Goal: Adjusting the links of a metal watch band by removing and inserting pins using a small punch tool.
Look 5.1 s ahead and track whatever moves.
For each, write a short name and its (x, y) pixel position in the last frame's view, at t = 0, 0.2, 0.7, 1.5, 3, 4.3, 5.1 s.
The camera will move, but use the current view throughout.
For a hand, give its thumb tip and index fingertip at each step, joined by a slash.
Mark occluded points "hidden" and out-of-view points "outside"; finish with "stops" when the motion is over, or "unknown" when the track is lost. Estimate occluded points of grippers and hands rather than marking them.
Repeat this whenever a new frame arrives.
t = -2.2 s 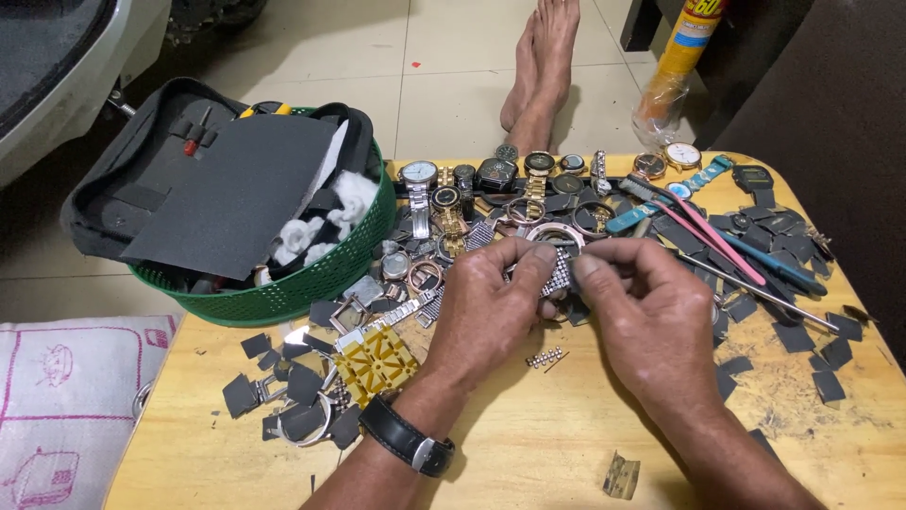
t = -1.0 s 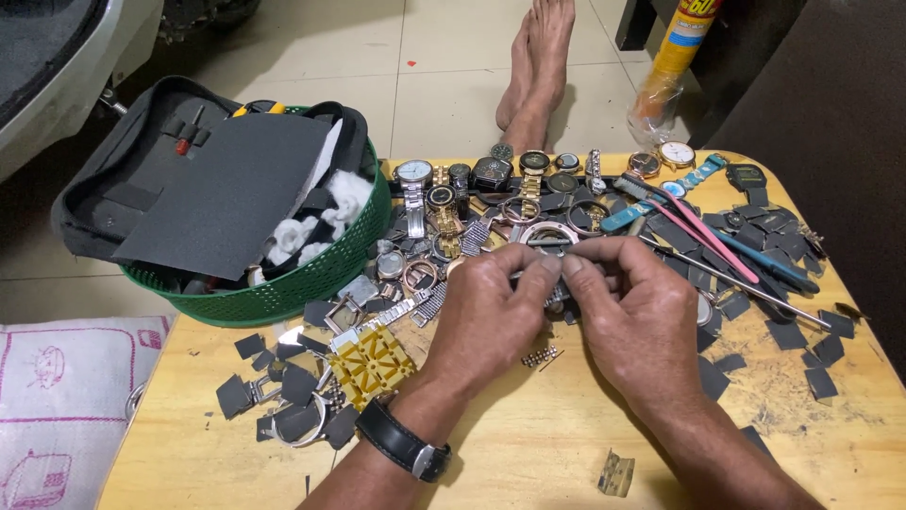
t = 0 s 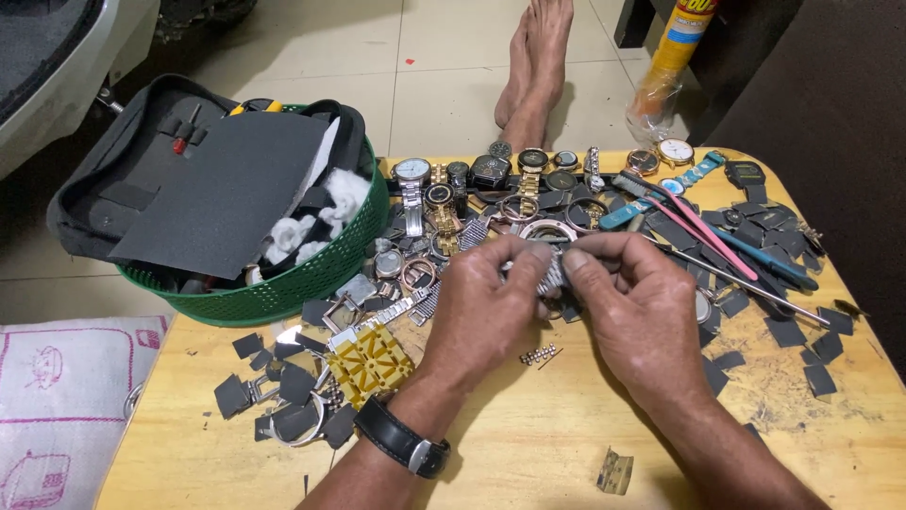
silver metal link watch band: (552, 275) (562, 279) (563, 268) (550, 268) (532, 258) (544, 273) (542, 272)
right hand: (573, 271)/(575, 252) (576, 264)/(577, 248) (582, 255)/(585, 247) (571, 272)/(570, 252) (571, 265)/(569, 251) (563, 269)/(564, 260) (565, 272)/(565, 263)

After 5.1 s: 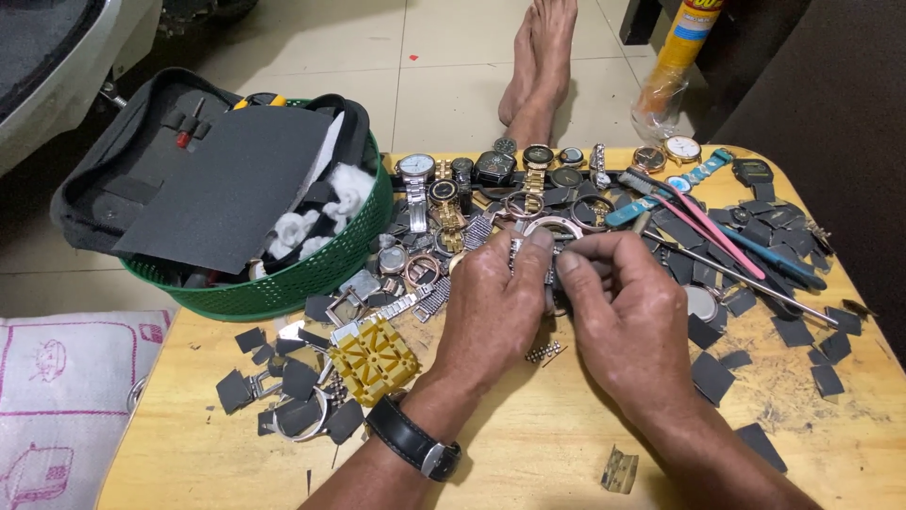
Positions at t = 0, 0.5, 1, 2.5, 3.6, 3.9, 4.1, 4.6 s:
silver metal link watch band: (546, 269) (547, 266) (539, 257) (550, 258) (532, 252) (530, 255) (544, 268) (543, 272)
left hand: (545, 244)/(549, 248) (540, 243)/(544, 249) (547, 246)/(543, 283) (536, 225)/(550, 252) (574, 246)/(557, 260) (562, 256)/(549, 256) (555, 245)/(553, 257) (537, 232)/(547, 260)
right hand: (570, 269)/(570, 260) (568, 269)/(568, 261) (570, 263)/(573, 258) (582, 256)/(575, 249) (582, 250)/(578, 240) (585, 254)/(575, 240) (574, 255)/(566, 240) (566, 265)/(559, 254)

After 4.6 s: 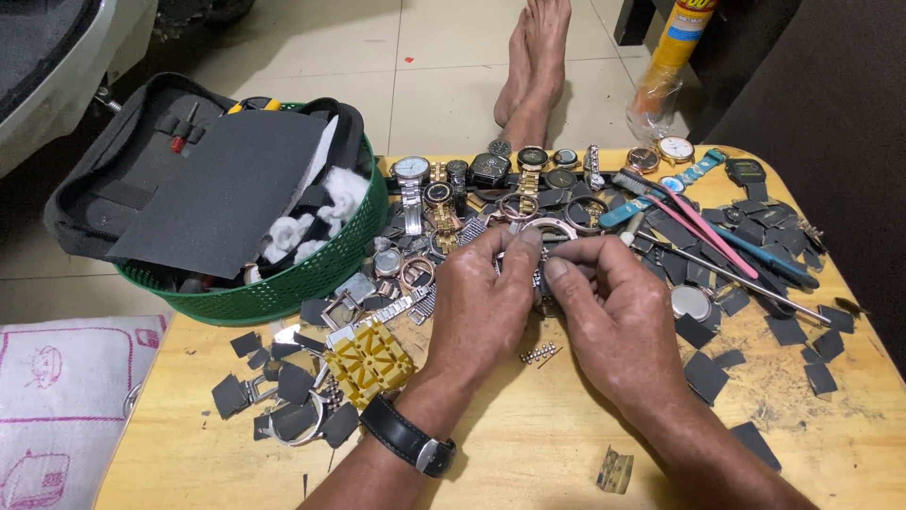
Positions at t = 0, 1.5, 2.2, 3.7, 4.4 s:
left hand: (530, 234)/(541, 261) (537, 250)/(547, 281) (524, 241)/(542, 281) (532, 240)/(541, 277) (540, 252)/(549, 272)

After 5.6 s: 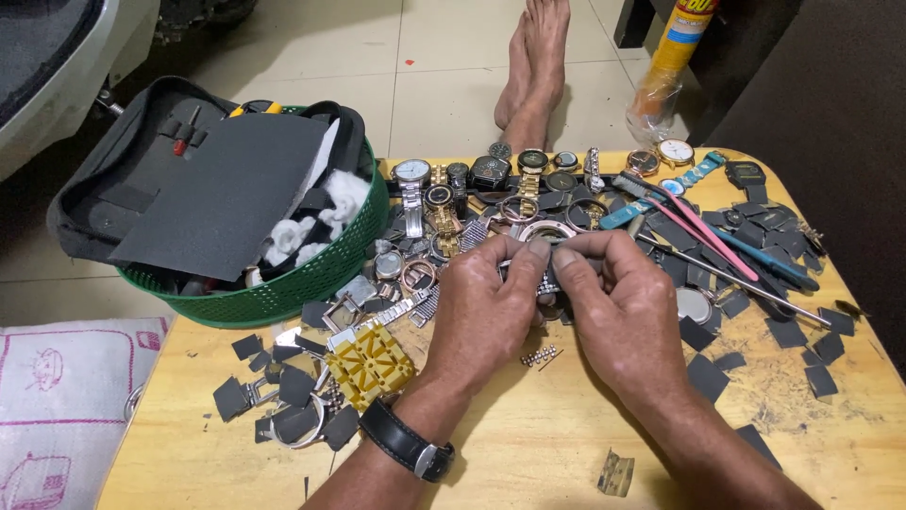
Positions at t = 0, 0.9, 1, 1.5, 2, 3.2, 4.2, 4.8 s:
left hand: (537, 247)/(544, 269) (532, 247)/(543, 269) (537, 253)/(545, 277) (536, 254)/(544, 281) (530, 248)/(539, 278) (547, 259)/(556, 291) (521, 254)/(544, 275) (519, 261)/(542, 280)
right hand: (567, 259)/(560, 250) (569, 264)/(571, 244) (570, 261)/(572, 246) (568, 266)/(568, 250) (568, 269)/(565, 255) (578, 256)/(573, 240) (558, 271)/(562, 249) (571, 263)/(579, 243)

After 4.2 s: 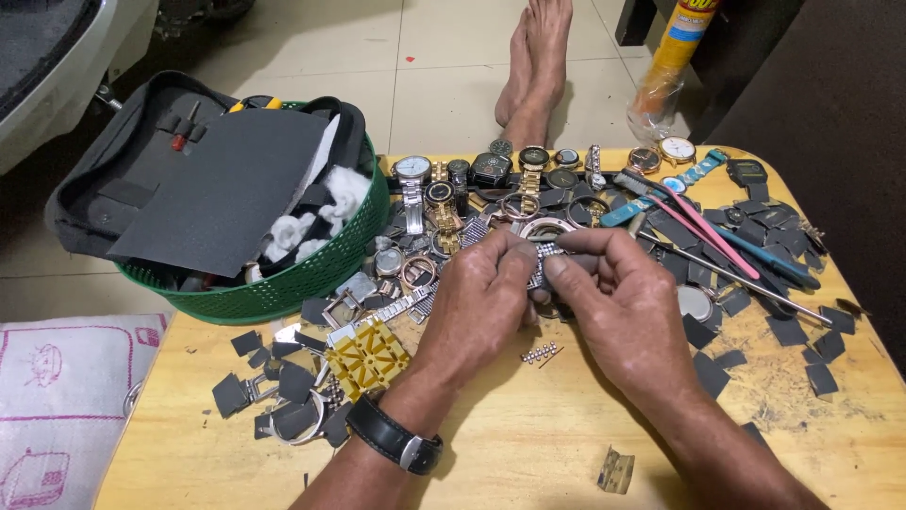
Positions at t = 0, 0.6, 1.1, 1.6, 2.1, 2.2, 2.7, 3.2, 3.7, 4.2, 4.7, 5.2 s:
silver metal link watch band: (542, 264) (544, 266) (544, 278) (542, 273) (543, 272) (546, 278) (542, 277) (545, 276) (551, 279) (556, 282) (546, 278) (543, 274)
left hand: (520, 249)/(543, 271) (518, 256)/(541, 275) (523, 255)/(544, 277) (515, 254)/(538, 276) (519, 256)/(539, 274) (534, 265)/(549, 279) (528, 256)/(543, 277) (533, 260)/(552, 272) (534, 262)/(553, 275) (543, 263)/(559, 279) (534, 256)/(550, 268) (535, 251)/(547, 266)
right hand: (557, 267)/(561, 244) (570, 258)/(578, 238) (559, 259)/(567, 246) (556, 264)/(567, 247) (562, 263)/(573, 246) (564, 257)/(574, 241) (563, 264)/(572, 248) (565, 262)/(573, 246) (572, 254)/(578, 239) (576, 252)/(586, 236) (569, 256)/(571, 243) (569, 256)/(571, 243)

